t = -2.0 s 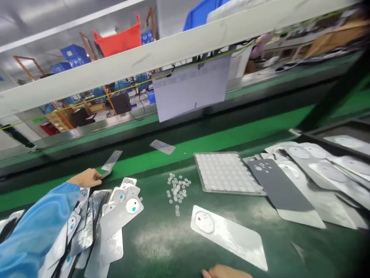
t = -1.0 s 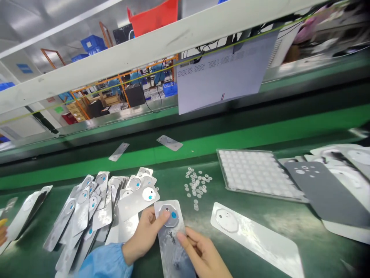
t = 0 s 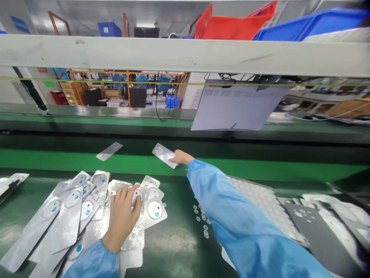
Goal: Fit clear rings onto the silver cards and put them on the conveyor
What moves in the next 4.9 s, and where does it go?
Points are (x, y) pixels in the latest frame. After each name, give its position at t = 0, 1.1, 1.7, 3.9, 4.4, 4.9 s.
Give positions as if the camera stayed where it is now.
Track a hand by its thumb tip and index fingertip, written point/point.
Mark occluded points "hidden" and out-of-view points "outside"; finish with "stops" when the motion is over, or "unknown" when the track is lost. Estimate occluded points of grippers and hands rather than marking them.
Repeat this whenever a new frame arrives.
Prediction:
silver card with blue dot: (127, 217) (134, 221) stops
silver card: (165, 155) (169, 252) (177, 276) hidden (172, 262) (174, 264)
small clear ring: (206, 235) (206, 235) (207, 234) (186, 242) (183, 245) (185, 246)
left hand: (137, 195)/(140, 186) (165, 223)/(167, 229) (180, 240)/(173, 220) unknown
right hand: (166, 155)/(170, 157) (174, 270)/(170, 272) (210, 229)/(203, 228) (186, 247)/(184, 244) (185, 244)/(186, 255) (185, 246)/(186, 255)

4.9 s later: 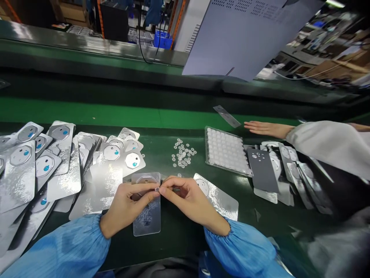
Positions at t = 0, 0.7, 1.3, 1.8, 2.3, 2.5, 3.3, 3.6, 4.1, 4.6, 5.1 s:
silver card: (146, 204) (149, 206) (148, 207) (148, 205) (147, 205) (144, 205) (147, 206) (143, 209) (142, 94) (113, 90) (113, 90)
silver card: (227, 117) (227, 117) (227, 117) (227, 117) (227, 117) (227, 117) (227, 117) (227, 117) (227, 117) (182, 159) (148, 192)
small clear ring: (158, 189) (159, 187) (158, 188) (160, 188) (154, 186) (153, 186) (150, 183) hidden hidden hidden hidden
left hand: (159, 193)/(163, 186) (156, 190)/(161, 185) (159, 191)/(160, 189) (154, 190)/(154, 176) (153, 189)/(145, 163) (153, 191)/(144, 164) (153, 188)/(143, 163) (147, 175)/(143, 172) (140, 178)/(136, 156) (150, 185)/(147, 166) (142, 176)/(141, 166)
right hand: (158, 190)/(158, 196) (159, 187)/(157, 190) (156, 189)/(157, 193) (159, 188)/(160, 194) (155, 185)/(157, 192) (154, 185)/(156, 191) (147, 185)/(157, 181) (147, 207)/(157, 213) (158, 107)/(160, 109) unknown

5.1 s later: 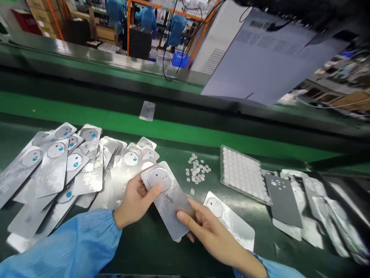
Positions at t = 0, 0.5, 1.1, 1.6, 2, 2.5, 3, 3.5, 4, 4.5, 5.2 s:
silver card: (168, 200) (170, 208) (178, 213) (185, 216) (186, 218) (176, 215) (171, 214) (173, 216) (169, 212) (166, 209) (167, 209)
small clear ring: (193, 192) (193, 192) (192, 191) (192, 191) (194, 191) (193, 190) (176, 198) (173, 198) (174, 200) (171, 199) (171, 195)
left hand: (163, 184)/(160, 174) (167, 188)/(164, 187) (174, 191)/(157, 168) (176, 192)/(154, 160) (178, 193)/(155, 161) (172, 195)/(168, 190) (176, 202)/(177, 199) (174, 198)/(173, 200) (173, 206)/(178, 199) (173, 205)/(172, 198) (173, 206)/(171, 193)
right hand: (174, 212)/(174, 217) (172, 224)/(169, 228) (191, 190)/(189, 187) (190, 191)/(191, 191) (191, 191)/(190, 192) (192, 187)/(189, 188) (181, 197)/(172, 201) (175, 197)/(172, 200) (175, 198)/(174, 206) (171, 198)/(170, 207) (172, 194)/(171, 202)

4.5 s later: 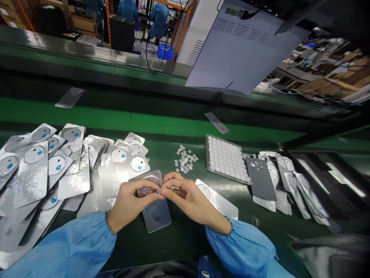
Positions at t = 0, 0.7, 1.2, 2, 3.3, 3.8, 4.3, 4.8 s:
silver card: (154, 202) (155, 201) (152, 205) (157, 209) (149, 107) stops
silver card: (216, 122) (216, 122) (216, 122) (216, 122) hidden (153, 189) (167, 204) (168, 197)
small clear ring: hidden hidden hidden hidden (178, 174) (178, 174) (177, 174) (173, 219)
left hand: (163, 197)/(161, 190) (163, 197)/(161, 185) (161, 196)/(149, 163) (162, 190)/(147, 161) (147, 179)/(152, 170) (153, 174)/(147, 162) (162, 186)/(155, 173) (154, 177)/(146, 163)
right hand: (160, 190)/(160, 199) (161, 186)/(161, 194) (160, 186)/(160, 192) (156, 184)/(160, 186) unknown

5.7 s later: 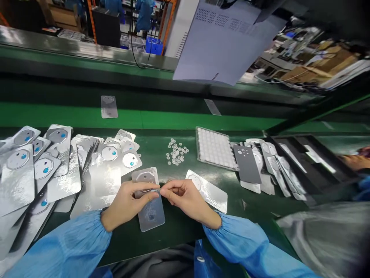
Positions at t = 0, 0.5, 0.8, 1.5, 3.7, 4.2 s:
silver card with blue dot: (105, 175) (105, 175) (105, 175) (105, 175) (105, 175) (114, 170)
silver card: (148, 199) (147, 197) (147, 196) (147, 197) (134, 108) (134, 108)
left hand: (158, 193)/(160, 189) (157, 190)/(160, 191) (156, 190)/(159, 189) (156, 191)/(155, 183) (113, 157)/(105, 148) (119, 158)/(105, 147)

